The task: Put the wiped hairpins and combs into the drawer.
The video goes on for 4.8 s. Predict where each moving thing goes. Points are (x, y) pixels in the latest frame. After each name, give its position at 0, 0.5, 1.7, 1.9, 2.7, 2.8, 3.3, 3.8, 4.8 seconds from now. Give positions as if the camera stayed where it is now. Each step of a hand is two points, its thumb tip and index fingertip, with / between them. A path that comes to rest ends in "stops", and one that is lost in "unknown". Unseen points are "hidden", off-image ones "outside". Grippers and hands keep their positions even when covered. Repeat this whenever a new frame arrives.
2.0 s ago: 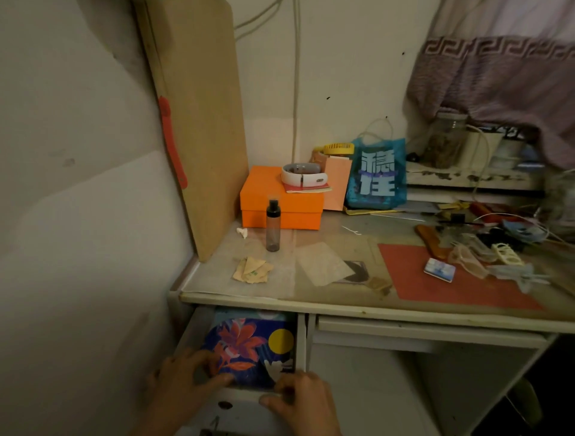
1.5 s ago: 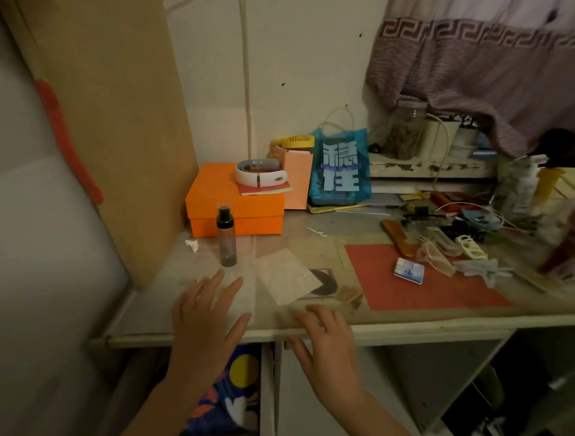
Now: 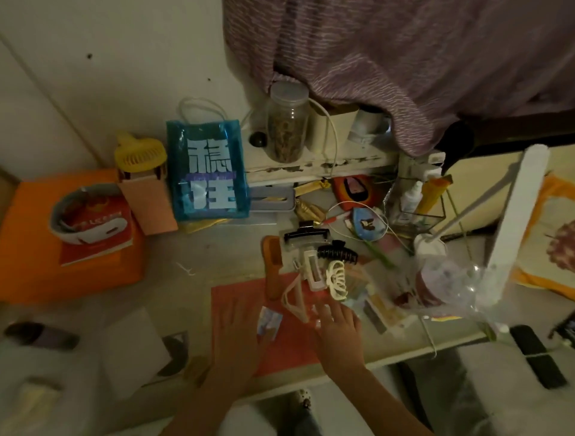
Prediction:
beige triangular hair claw clip: (295, 298) (295, 298) (293, 284) (277, 293) (268, 316) (273, 316) (283, 320) (277, 313) outside
translucent pale blue hair claw clip: (346, 306) (346, 306) (346, 306) (346, 306) (346, 306) (346, 306) (326, 314) (322, 301) outside
left hand: (267, 310)/(262, 297) (292, 307)/(281, 282) unknown
right hand: (310, 357)/(317, 317) (311, 332)/(316, 294) (296, 306)/(297, 281) (281, 307)/(279, 299) (314, 326)/(319, 304) (320, 339)/(326, 306) (330, 332)/(323, 306) (313, 305)/(315, 292) outside/(92, 412)

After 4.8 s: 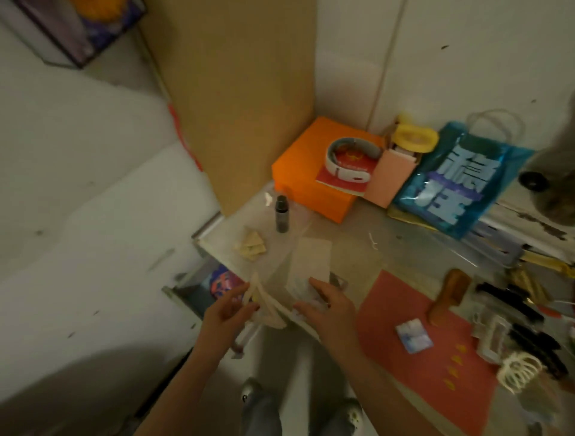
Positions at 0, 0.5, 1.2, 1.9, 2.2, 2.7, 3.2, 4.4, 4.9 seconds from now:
beige triangular hair claw clip: (262, 304) (174, 318) (171, 316) (169, 312) (173, 309) (195, 297) (206, 288) (202, 296) (202, 296)
translucent pale blue hair claw clip: (307, 293) (206, 291) (204, 290) (200, 293) (183, 286) (183, 286) (183, 286) (183, 286) hidden
left hand: (252, 306)/(254, 288) (164, 316)/(165, 302) (164, 318)/(161, 308) (161, 317)/(159, 305) (163, 315)/(163, 303) (185, 302)/(184, 290) (213, 316)/(186, 300) (192, 309)/(181, 309) (219, 297)/(215, 285)
right hand: (292, 303)/(308, 278) (204, 301)/(217, 280) (198, 300)/(207, 287) (192, 301)/(202, 287) (188, 287)/(191, 278) (194, 309)/(192, 291) (206, 295)/(203, 286) (208, 296)/(210, 279) (251, 318)/(255, 284)

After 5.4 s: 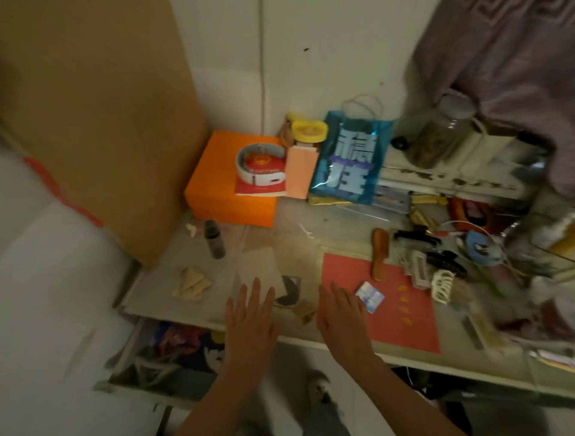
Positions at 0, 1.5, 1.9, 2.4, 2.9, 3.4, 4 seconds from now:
cream rectangular hair claw clip: (419, 270) (419, 270) (418, 268) (414, 267) (419, 255) (421, 250) (321, 286)
cream looped hair claw clip: (442, 286) (442, 286) (441, 282) (439, 283) (451, 261) (450, 253) (351, 276)
left hand: (277, 317)/(267, 290) (424, 274)/(408, 253) (417, 263)/(408, 259) (409, 256)/(404, 257) (415, 247)/(413, 246) (413, 250)/(408, 238) (314, 287)/(300, 275)
right hand: (320, 327)/(323, 299) (431, 296)/(450, 276) (437, 282)/(455, 274) (436, 283)/(448, 274) (447, 265)/(450, 259) (443, 255)/(442, 246) (346, 281)/(342, 261)

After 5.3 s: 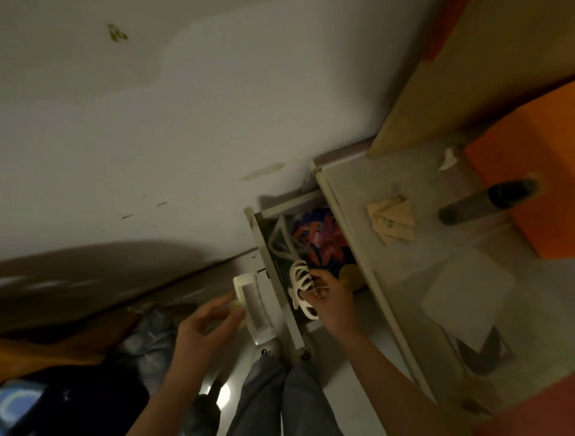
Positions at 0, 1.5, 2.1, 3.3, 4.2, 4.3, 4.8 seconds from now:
cream rectangular hair claw clip: (254, 307) (297, 292) (318, 282) (304, 288) stops
cream looped hair claw clip: (303, 289) (314, 278) (314, 278) (314, 278) hidden hidden hidden
left hand: (240, 316)/(238, 297) (284, 303)/(281, 283) (307, 315)/(280, 267) (302, 316)/(274, 277) (468, 388)/(419, 328) (500, 426)/(473, 352) outside
right hand: (302, 293)/(306, 275) (290, 326)/(301, 275) (312, 307)/(320, 271) (300, 302)/(304, 276) (490, 412)/(530, 369) outside/(562, 411) outside

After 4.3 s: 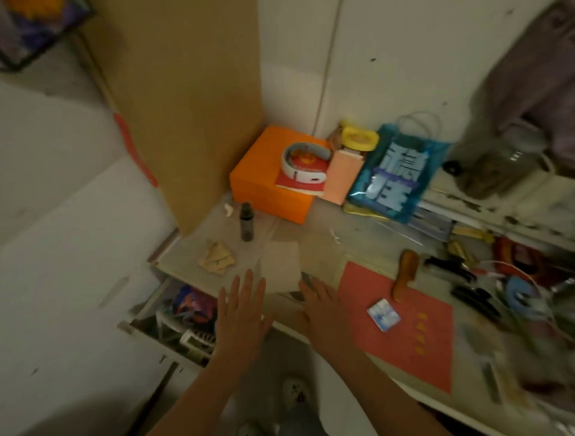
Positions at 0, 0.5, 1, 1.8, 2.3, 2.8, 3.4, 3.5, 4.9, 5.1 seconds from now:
black toothed hair claw clip: (476, 302) (476, 302) (476, 302) (476, 302) (468, 297) (476, 290) (431, 280) (410, 280) (177, 328) (177, 316)
black and clear hair claw clip: (449, 271) (449, 271) (449, 271) (449, 271) (447, 267) (446, 258) (400, 250) (380, 253) (123, 369) (134, 369)
left hand: (273, 310)/(257, 291) (377, 314)/(376, 277) (436, 294)/(434, 264) (425, 280)/(427, 248) (443, 269)/(426, 260) (446, 265)/(426, 257) (391, 265)/(383, 250) (377, 271)/(363, 253) (135, 388)/(107, 389) (146, 387)/(119, 386)
right hand: (300, 316)/(300, 284) (418, 310)/(418, 291) (479, 303)/(487, 278) (464, 307)/(486, 293) (468, 308)/(479, 293) (478, 289)/(477, 289) (432, 283)/(430, 274) (412, 285)/(414, 282) (175, 341)/(185, 318) (175, 329)/(186, 309)

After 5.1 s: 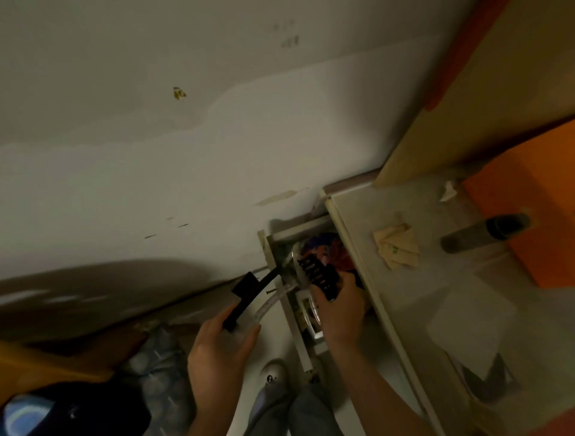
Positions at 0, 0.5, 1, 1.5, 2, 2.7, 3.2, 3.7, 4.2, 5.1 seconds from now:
black toothed hair claw clip: (320, 275) (322, 256) (325, 252) stops
black and clear hair claw clip: (257, 299) (261, 306) (272, 303) (283, 306) (326, 319) (327, 314) (322, 275) (316, 264) (319, 268) (319, 268)
left hand: (257, 330)/(237, 305) (268, 344)/(250, 316) (276, 335)/(255, 309) (279, 341)/(263, 305) (305, 338)/(315, 297) (306, 316)/(283, 267) (307, 332)/(280, 286) (304, 334)/(278, 286) (303, 332)/(279, 285) (288, 315)/(281, 264)
right hand: (309, 287)/(330, 273) (315, 265)/(335, 255) (313, 264)/(343, 247) (317, 283)/(325, 249) (322, 309)/(319, 265) (341, 297)/(333, 284) (336, 268)/(336, 259) (319, 264)/(331, 247) (316, 276)/(338, 249) (303, 334)/(341, 301)

